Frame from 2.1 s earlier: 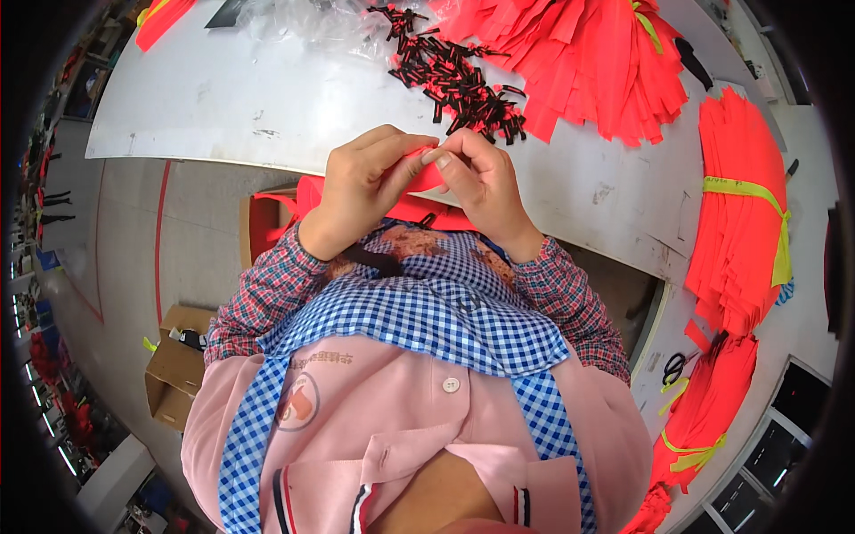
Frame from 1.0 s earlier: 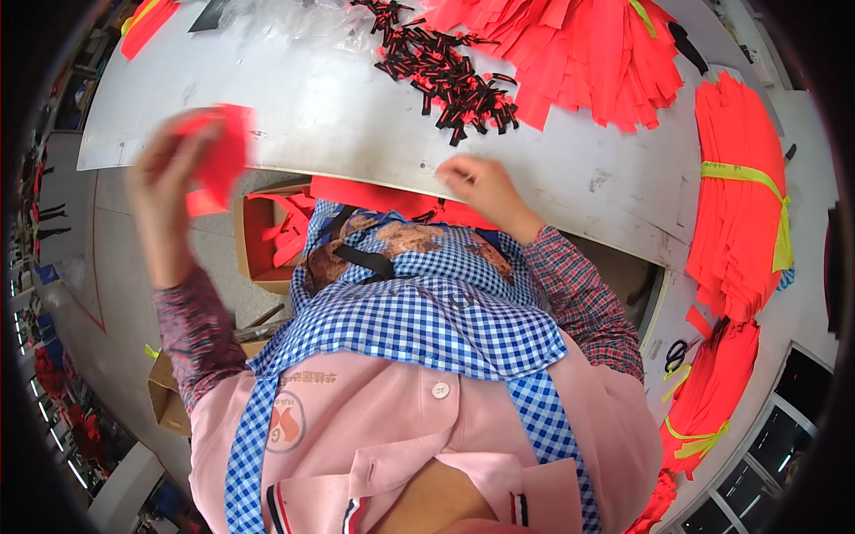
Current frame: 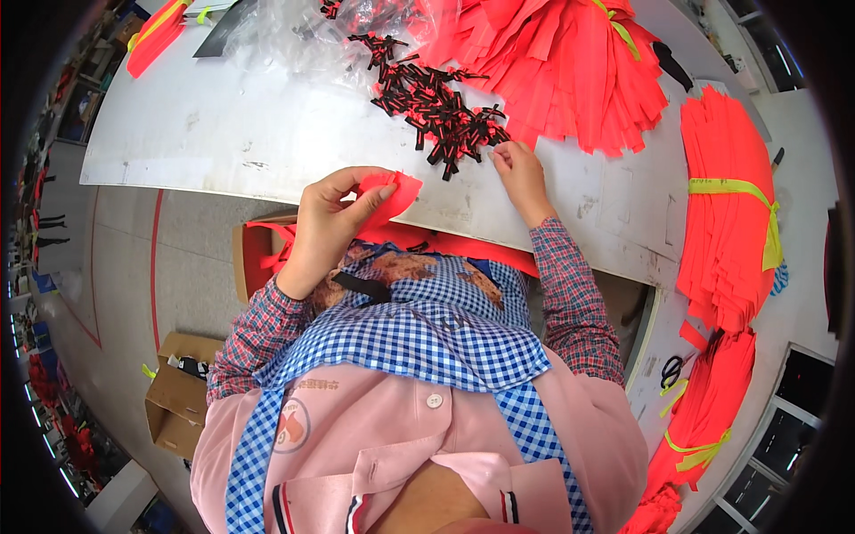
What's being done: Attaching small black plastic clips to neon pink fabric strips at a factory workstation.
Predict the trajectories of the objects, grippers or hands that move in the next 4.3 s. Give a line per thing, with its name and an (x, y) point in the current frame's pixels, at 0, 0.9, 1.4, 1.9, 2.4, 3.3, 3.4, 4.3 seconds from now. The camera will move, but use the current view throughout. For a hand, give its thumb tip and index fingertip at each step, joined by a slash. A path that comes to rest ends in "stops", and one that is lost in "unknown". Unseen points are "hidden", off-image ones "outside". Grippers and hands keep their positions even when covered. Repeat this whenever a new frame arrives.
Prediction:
neon pink fabric zipper strip: (390, 198) (412, 209) (398, 207) (388, 219) (394, 191) (400, 215) stops
small black zipper pull clip: (496, 151) (443, 213) (419, 202) (402, 213) (414, 210) (411, 239) stops
left hand: (388, 190)/(389, 179) (416, 203)/(422, 190) (406, 180)/(413, 167) (402, 187)/(422, 161) (402, 203)/(410, 179) (408, 218)/(417, 206) (408, 218)/(418, 206) (416, 223)/(422, 210)
right hand: (495, 155)/(499, 152) (434, 183)/(432, 187) (436, 181)/(424, 179) (430, 187)/(425, 195) (422, 199)/(419, 182) (410, 225)/(424, 211) (411, 225)/(425, 211) (416, 228)/(431, 215)

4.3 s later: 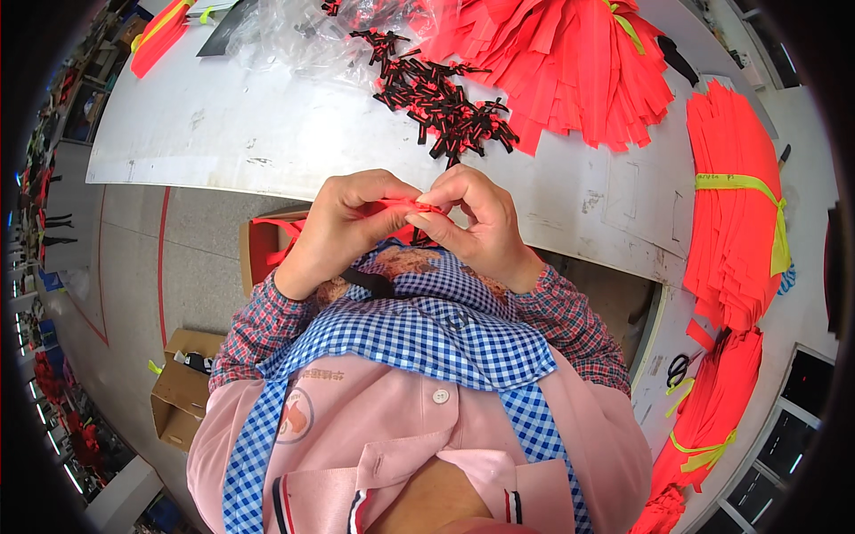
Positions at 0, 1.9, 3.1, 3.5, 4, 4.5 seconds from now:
neon pink fabric zipper strip: (403, 208) (402, 188) (407, 208) (425, 189) (411, 198) (394, 199)
small black zipper pull clip: (415, 234) (418, 193) (425, 191) (430, 183) (436, 173) (428, 164)
left hand: (415, 216)/(422, 203) (409, 161)/(417, 141) (422, 167)/(417, 177) (427, 143)/(431, 124) (423, 123)/(426, 122) (436, 122)/(416, 142)
right hand: (415, 221)/(430, 207) (425, 151)/(419, 151) (429, 152)/(420, 158) (457, 119)/(441, 128) (455, 121)/(448, 132) (445, 118)/(435, 126)

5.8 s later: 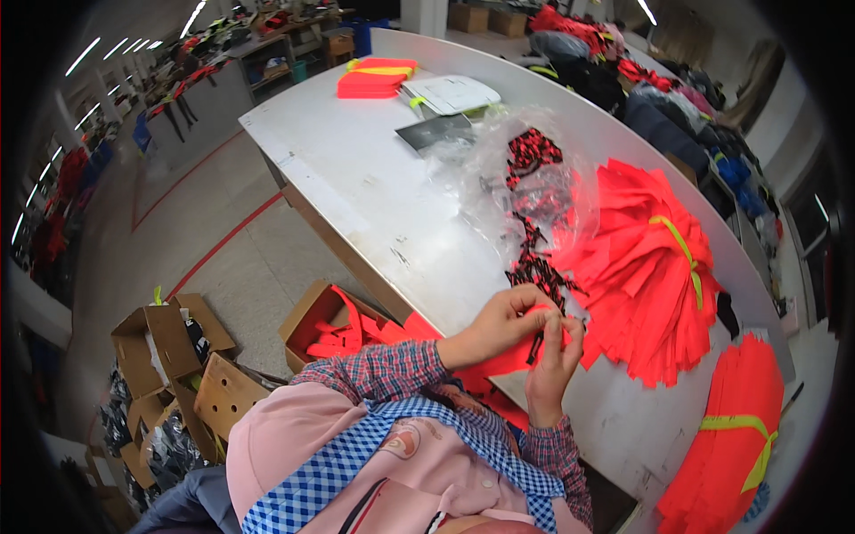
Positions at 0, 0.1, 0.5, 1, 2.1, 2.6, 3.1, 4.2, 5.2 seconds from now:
neon pink fabric zipper strip: (510, 356) (506, 355) (462, 393) (464, 394) (502, 365) (523, 329) (394, 275) (495, 351) (478, 351)
small black zipper pull clip: (534, 347) (527, 351) (475, 394) (477, 393) (512, 372) (470, 376) (424, 378) hidden hidden
left hand: (548, 316)/(551, 316) (536, 320)/(540, 321) (474, 379)/(477, 385) (474, 380)/(473, 385) (521, 340)/(525, 340) (535, 318)/(538, 318) (292, 93)/(313, 79) (501, 358)/(506, 354) (485, 335)/(489, 329)
right hand: (554, 322)/(549, 329) (545, 328)/(540, 330) (489, 382)/(477, 380) (482, 385)/(476, 377) (517, 352)/(512, 350) (489, 345)/(490, 329) (433, 378)/(424, 358) (520, 348)/(517, 347) (516, 335)/(531, 319)

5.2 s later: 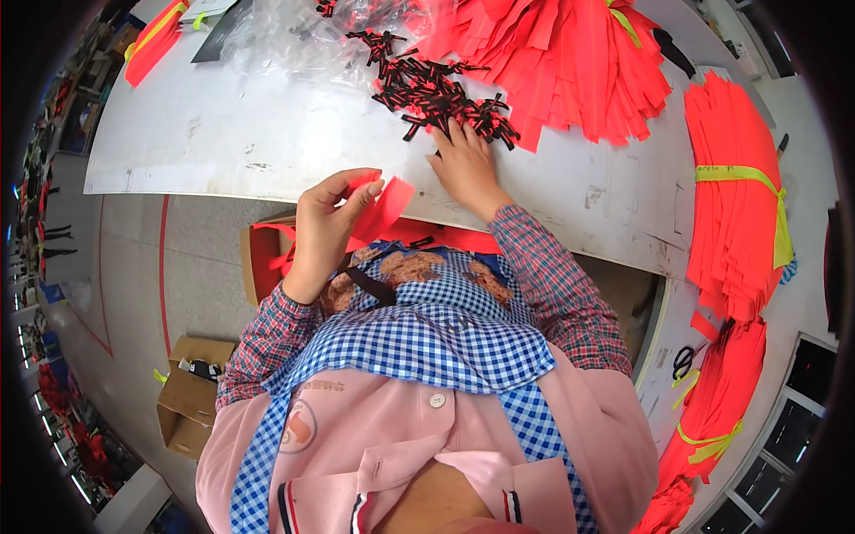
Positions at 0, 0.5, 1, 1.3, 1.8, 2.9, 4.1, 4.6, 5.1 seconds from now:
neon pink fabric zipper strip: (381, 211) (413, 283) (376, 218) (392, 174) (402, 187) (391, 215) (394, 212) (402, 216) (402, 199)
small black zipper pull clip: hidden hidden (437, 117) (434, 149) hidden (378, 209) hidden (423, 241) (432, 218)
left hand: (376, 189)/(378, 178) (424, 294)/(431, 279) (371, 205)/(378, 193) (387, 165)/(394, 150) (402, 172)/(410, 156) (390, 182)/(416, 163) (394, 211)/(406, 198) (411, 214)/(417, 206) (413, 208)/(415, 197)
right hand: (431, 155)/(438, 128) (431, 139)/(431, 129) (431, 120)/(427, 111) (446, 147)/(431, 137) (425, 166)/(421, 148) (419, 188)/(404, 193) (403, 216)/(410, 197) (412, 219)/(421, 204) (427, 193)/(428, 186)

